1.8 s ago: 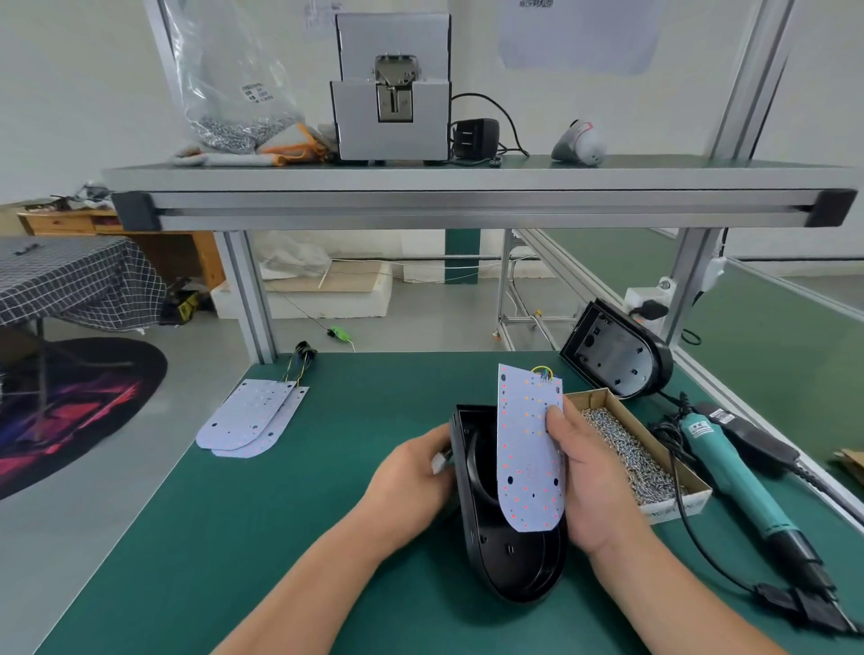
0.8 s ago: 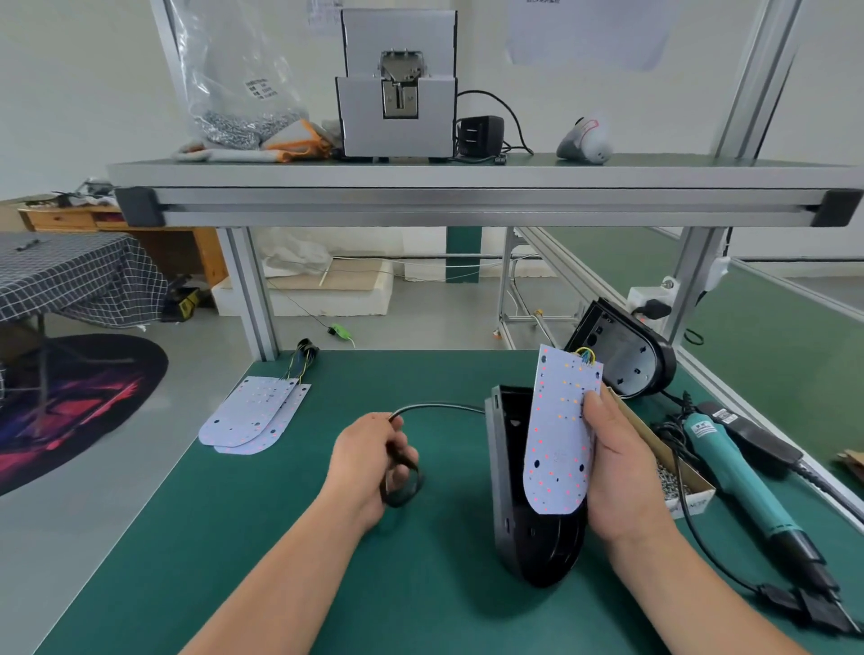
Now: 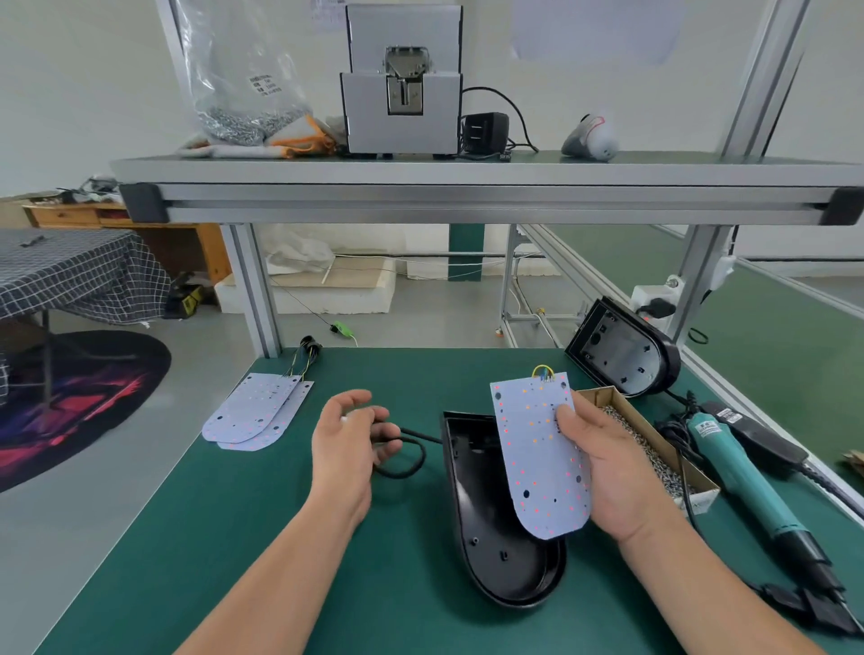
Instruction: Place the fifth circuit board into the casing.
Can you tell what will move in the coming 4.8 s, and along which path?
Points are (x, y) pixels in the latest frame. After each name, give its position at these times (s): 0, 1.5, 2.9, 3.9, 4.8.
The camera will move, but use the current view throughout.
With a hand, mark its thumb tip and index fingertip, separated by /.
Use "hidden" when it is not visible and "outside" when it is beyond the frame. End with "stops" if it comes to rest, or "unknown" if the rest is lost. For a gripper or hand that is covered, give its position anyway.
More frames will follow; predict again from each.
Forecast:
white LED circuit board: (540, 455) (541, 442) (556, 523) (564, 528) (552, 532)
black plastic casing: (499, 511) (502, 503) (488, 471) (485, 459) (465, 473)
black cable with white connector: (408, 462) hidden (433, 480) (430, 449) (418, 458)
left hand: (370, 418)/(371, 398) (444, 459)/(427, 469) (434, 416)/(451, 417) (431, 399)/(449, 406) (428, 411)/(449, 414)
right hand: (557, 409)/(533, 391) (557, 409)/(535, 389) (509, 423)/(489, 410) (472, 413)/(461, 396) (460, 413)/(457, 405)

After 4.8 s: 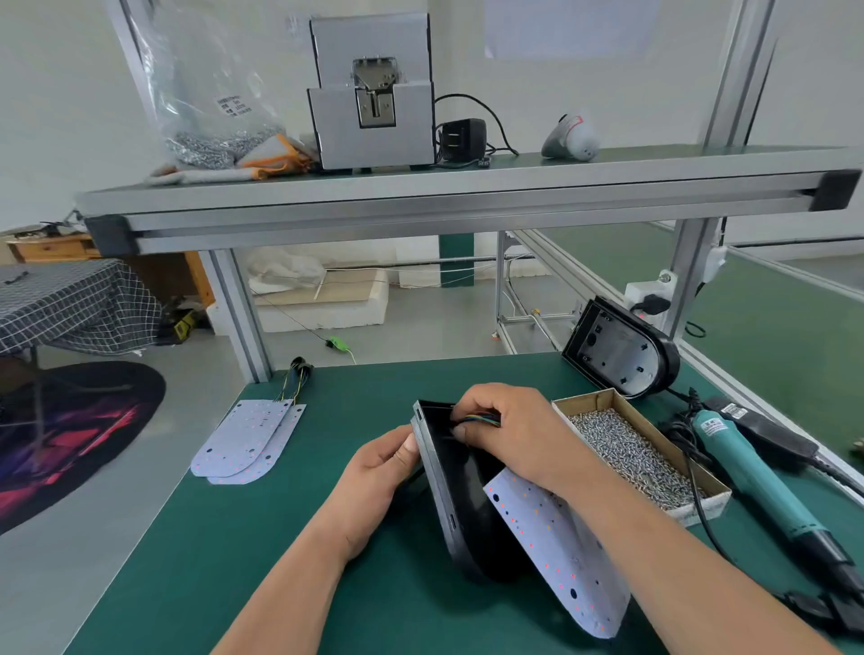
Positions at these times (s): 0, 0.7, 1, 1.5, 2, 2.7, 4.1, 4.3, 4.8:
white LED circuit board: (560, 551) (560, 553) (557, 553) (556, 544) (554, 541) (549, 533) (549, 533) stops
black plastic casing: (466, 493) (466, 485) (463, 469) (462, 465) (476, 484) (482, 489) stops
black cable with white connector: (416, 481) (466, 549) (409, 461) (405, 459) (412, 462) (409, 468) (338, 495) stops
left hand: (422, 430)/(445, 431) (429, 450)/(444, 435) (437, 458)/(447, 438) (440, 454)/(448, 434) (444, 457)/(458, 442) (446, 457)/(463, 446) (445, 461)/(457, 469) (444, 460)/(452, 467) (447, 464)/(450, 476)
right hand: (457, 430)/(453, 422) (451, 441)/(443, 431) (452, 439)/(452, 422) (454, 442)/(446, 436) (445, 443)/(452, 442) (448, 446)/(461, 451) (443, 438)/(456, 448) (442, 440)/(452, 453) (442, 432)/(479, 456)

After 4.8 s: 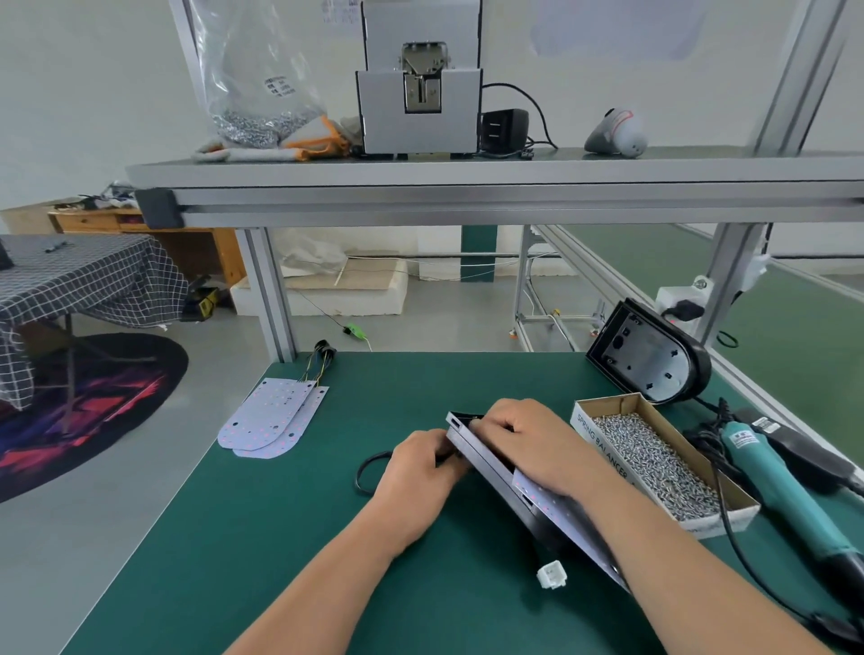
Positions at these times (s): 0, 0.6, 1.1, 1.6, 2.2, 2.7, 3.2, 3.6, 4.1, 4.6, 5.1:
white LED circuit board: (570, 524) (577, 520) (572, 522) (581, 512) (577, 517) (594, 525) (598, 525) (604, 493) (567, 519) (562, 515) (560, 488)
black plastic casing: (505, 483) (514, 485) (515, 491) (528, 484) (527, 494) (536, 486) (538, 484) (540, 473) (509, 480) (493, 457) (494, 466)
black cable with white connector: (363, 473) (364, 472) (366, 471) (363, 473) (363, 473) (352, 476) (349, 481) (348, 486) (344, 474) (353, 463) (353, 463)
left hand: (469, 454)/(470, 466) (474, 453)/(467, 472) (480, 467)/(476, 474) (472, 459)/(476, 458) (460, 467)/(453, 471) (461, 459)/(440, 469) (485, 455)/(473, 457) (475, 449)/(442, 472) (473, 435)/(474, 412) (479, 475)/(490, 471) (467, 475)/(481, 400)
right hand: (466, 423)/(501, 449) (477, 426)/(502, 448) (483, 434)/(502, 450) (485, 412)/(493, 438) (472, 433)/(466, 431) (483, 422)/(479, 426) (491, 411)/(488, 421) (517, 395)/(516, 403) (491, 383)/(494, 406) (520, 409)/(531, 377) (555, 435)/(542, 402)

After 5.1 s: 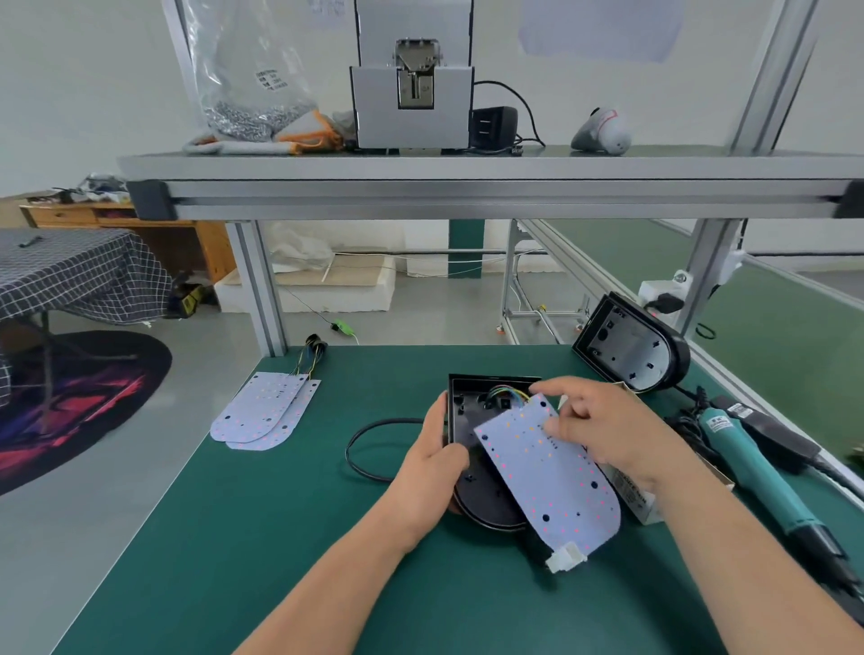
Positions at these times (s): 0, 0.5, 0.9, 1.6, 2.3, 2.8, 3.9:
white LED circuit board: (548, 473) (501, 448) (495, 446) (463, 421) (508, 452) (508, 462) (508, 471)
black plastic casing: (486, 452) (504, 455) (496, 447) (462, 424) (508, 453) (509, 463) (509, 469)
black cable with white connector: (351, 448) (351, 448) (351, 448) (329, 465) (356, 427) (356, 427) (375, 426)
left hand: (460, 461)/(473, 390) (466, 454)/(479, 396) (471, 429)/(465, 412) (438, 421)/(442, 416) (480, 438)/(487, 422) (485, 446)/(488, 431) (488, 446)/(487, 433)
right hand: (544, 422)/(531, 390) (526, 405)/(527, 380) (524, 413)/(519, 374) (536, 514)/(525, 504) (542, 495)/(514, 455) (534, 443)/(511, 412) (536, 438)/(532, 427)

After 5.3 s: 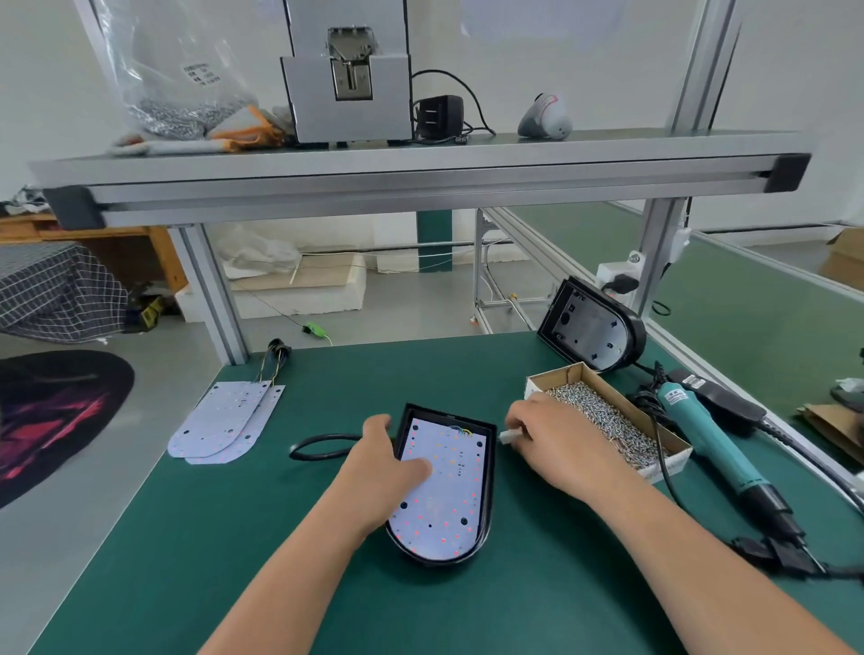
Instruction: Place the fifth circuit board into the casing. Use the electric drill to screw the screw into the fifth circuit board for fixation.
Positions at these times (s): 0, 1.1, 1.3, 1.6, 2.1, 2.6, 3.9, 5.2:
white LED circuit board: (440, 488) (480, 483) (477, 467) stops
black plastic casing: (441, 486) (478, 483) (475, 476) stops
black cable with white connector: (308, 448) (349, 468) stops
teal electric screwdriver: (721, 450) (720, 450) (721, 447) (736, 428) (803, 385) (772, 394) (777, 391) (628, 374)
small silver screw: hidden hidden hidden hidden hidden hidden (568, 424) (514, 471)
left hand: (424, 462)/(401, 426) (449, 446)/(395, 403) (427, 408)/(375, 378) (461, 410)/(458, 398) (610, 425)/(606, 441) (628, 447)/(627, 451) (565, 421)/(567, 421) (517, 483)/(509, 490)
right hand: (513, 431)/(509, 428) (701, 450)/(719, 430) (712, 482)/(726, 455) (724, 454)/(734, 455) (786, 384)/(760, 384) (750, 377)/(718, 375) (729, 384)/(736, 380) (594, 356)/(595, 346)

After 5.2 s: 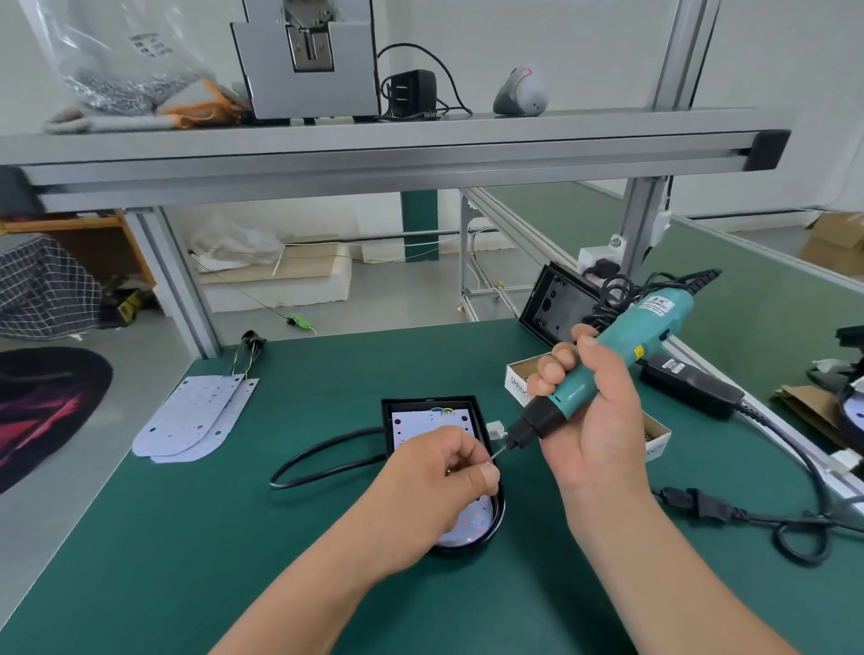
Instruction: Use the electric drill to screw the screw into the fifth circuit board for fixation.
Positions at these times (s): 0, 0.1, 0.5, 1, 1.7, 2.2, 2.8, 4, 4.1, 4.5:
white LED circuit board: (439, 452) (439, 452) (439, 452) (439, 452) (439, 452) (444, 475) stops
teal electric screwdriver: (603, 359) (604, 358) (601, 350) (594, 365) (595, 371) (567, 375) (545, 379) (510, 377) (526, 373) (587, 366)
small silver screw: (489, 462) (490, 462) (493, 470) (485, 459) (485, 460) (471, 486) (460, 500) (451, 510) (451, 511) hidden
left hand: (492, 473)/(483, 481) (493, 474)/(485, 482) (492, 474)/(485, 478) (481, 460)/(477, 475) (442, 427)/(440, 446) (427, 444)/(360, 462) (413, 471)/(370, 472) (415, 471)/(379, 469) (414, 470)/(378, 467) (366, 430)/(380, 442)
right hand: (570, 341)/(571, 331) (570, 342)/(571, 331) (556, 343)/(559, 328) (563, 339)/(568, 346) (565, 340)/(571, 351) (524, 366)/(533, 356) (501, 380)/(512, 359) (454, 415)/(448, 380) (469, 404)/(462, 355) (549, 355)/(546, 340)

